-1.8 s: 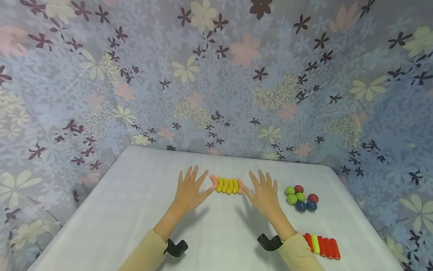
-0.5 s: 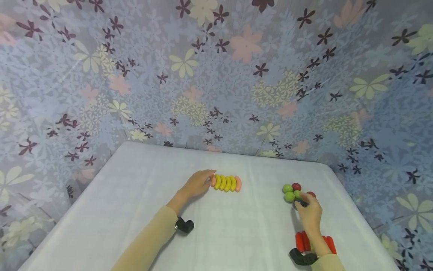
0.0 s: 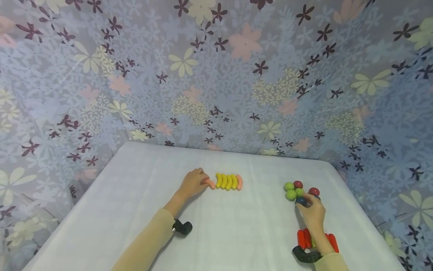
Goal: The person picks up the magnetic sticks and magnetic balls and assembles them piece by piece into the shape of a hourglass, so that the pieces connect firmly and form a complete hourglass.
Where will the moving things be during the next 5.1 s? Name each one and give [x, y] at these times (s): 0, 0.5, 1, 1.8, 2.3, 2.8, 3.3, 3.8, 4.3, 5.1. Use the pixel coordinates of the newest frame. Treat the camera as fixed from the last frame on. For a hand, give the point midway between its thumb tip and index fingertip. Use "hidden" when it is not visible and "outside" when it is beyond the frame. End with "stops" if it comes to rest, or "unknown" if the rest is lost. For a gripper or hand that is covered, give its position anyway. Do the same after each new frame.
pink curved magnetic stick: [210, 183] [198, 193] [197, 200] [200, 202] [203, 207] [207, 210] [206, 210] [205, 213] stops
pink curved magnetic stick: [239, 182] [239, 182] [239, 182] [239, 182] [239, 182] [239, 182] [239, 182] [239, 181] [242, 181] [238, 197]
yellow curved magnetic stick: [219, 181] [211, 188] [207, 191] [206, 186] stops
dark blue magnetic ball: [302, 201] [295, 199] [269, 198] [257, 204] [236, 204] [219, 205] [215, 206] stops
left hand: [214, 181] [204, 194] [206, 198] [210, 197] [211, 205] [215, 207] stops
right hand: [304, 198] [297, 196] [274, 196] [261, 201] [240, 202] [223, 204] [225, 197] [244, 180] [247, 180] [245, 195]

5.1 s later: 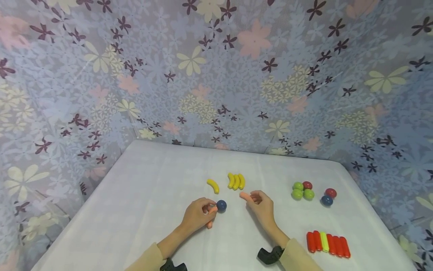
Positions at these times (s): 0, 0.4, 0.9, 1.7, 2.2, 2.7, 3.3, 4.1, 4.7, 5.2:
pink curved magnetic stick: [212, 215] [211, 216] [211, 218] [212, 222] [215, 228] [219, 231] stops
pink curved magnetic stick: [246, 196] [235, 204] [233, 206] [235, 208] [230, 204] [218, 203] stops
dark blue magnetic ball: [221, 205] [222, 206] [221, 205] [221, 206] [217, 208] [212, 215] stops
green magnetic ball: [297, 194] [297, 194] [297, 194] [297, 194] [298, 191] [296, 192] [284, 193] [235, 199] [231, 200] [231, 202]
right hand: [252, 195] [242, 202] [240, 204] [268, 188] [300, 185] [299, 188] [288, 188] [240, 195] [237, 195] [251, 187]

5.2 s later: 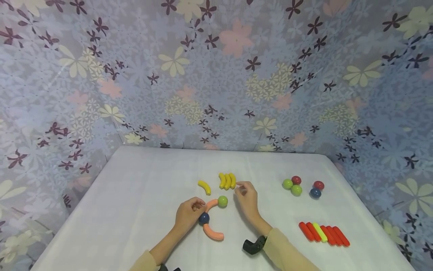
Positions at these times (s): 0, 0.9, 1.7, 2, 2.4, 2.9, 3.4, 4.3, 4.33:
pink curved magnetic stick: [212, 234] [212, 234] [212, 234] [212, 234] [216, 237] [224, 240] [223, 239] [226, 235] [226, 235]
pink curved magnetic stick: [211, 204] [211, 205] [210, 205] [210, 204] [209, 206] [206, 218] [204, 221] [201, 224] [202, 224]
yellow curved magnetic stick: [233, 181] [237, 181] [236, 197] [234, 201] [234, 202] [231, 203] [226, 204] [220, 201] [220, 201]
dark blue magnetic ball: [204, 218] [204, 218] [204, 218] [204, 218] [205, 222] [209, 229] stops
green magnetic ball: [223, 202] [223, 202] [223, 202] [223, 202] [220, 201] [216, 204] [214, 203] [207, 203] [207, 203]
left hand: [212, 205] [211, 206] [212, 204] [212, 204] [212, 205] [219, 203] [221, 202] [218, 202] [218, 202]
right hand: [241, 186] [243, 180] [243, 196] [241, 200] [240, 200] [236, 201] [237, 199] [297, 183] [297, 183]

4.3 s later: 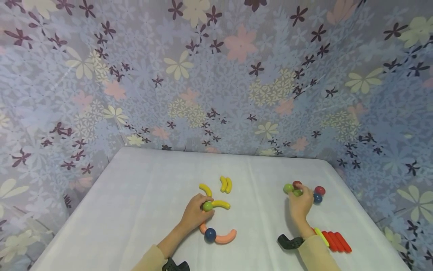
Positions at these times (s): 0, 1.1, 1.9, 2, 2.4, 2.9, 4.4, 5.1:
pink curved magnetic stick: [227, 239] [226, 237] [226, 237] [225, 237] [222, 239] [228, 233] [235, 225] [235, 225]
dark blue magnetic ball: [210, 235] [209, 234] [209, 234] [209, 234] [209, 235] [215, 233] [222, 232] [222, 232]
green magnetic ball: [298, 193] [236, 209] [230, 210] [230, 210] [230, 210] [231, 211] [234, 209] [234, 209]
right hand: [298, 188] [239, 206] [240, 212] [239, 216] [235, 220] [239, 212] [294, 213] [312, 226]

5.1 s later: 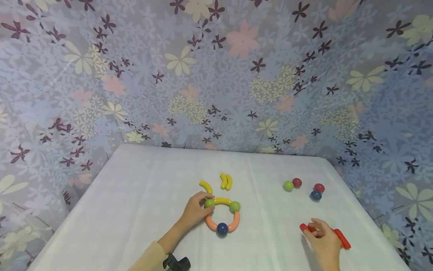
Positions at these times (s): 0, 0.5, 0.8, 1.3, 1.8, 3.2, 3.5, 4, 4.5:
red straight magnetic stick: [306, 230] [302, 229] [290, 219] [268, 205] [248, 196] [238, 199] stops
red straight magnetic stick: [313, 227] [313, 227] [313, 227] [313, 227] [313, 227] [313, 227] [313, 227] [316, 232] [319, 236]
right hand: [312, 223] [305, 223] [294, 213] [274, 200] [255, 192] [256, 197] [278, 201] [309, 213] [320, 226]

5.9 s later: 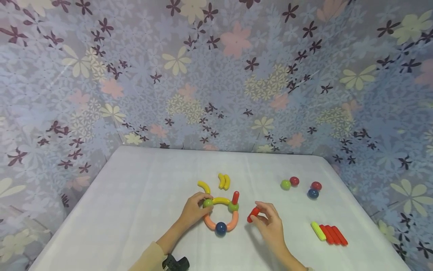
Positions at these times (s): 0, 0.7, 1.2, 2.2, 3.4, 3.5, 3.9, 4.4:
pink curved magnetic stick: [234, 221] hidden hidden [232, 202] [225, 197] stops
pink curved magnetic stick: [209, 222] [209, 222] [209, 222] [226, 225] [238, 218] stops
yellow curved magnetic stick: [221, 201] [221, 201] [221, 201] [212, 201] [213, 217] stops
dark blue magnetic ball: [221, 228] [221, 228] [221, 228] [237, 215] [236, 203] stops
green magnetic ball: [208, 204] [207, 203] [207, 203] [211, 219] [226, 225] stops
green magnetic ball: [233, 207] [233, 207] [233, 207] [220, 197] [213, 202] stops
red straight magnetic stick: [235, 198] [235, 198] [235, 198] [219, 189] [212, 194] stops
red straight magnetic stick: [254, 215] [223, 217] [224, 220] [243, 208] [240, 194] stops
right hand: [257, 208] [226, 213] [225, 220] [244, 207] [244, 193] [247, 194] [281, 204] [320, 225]

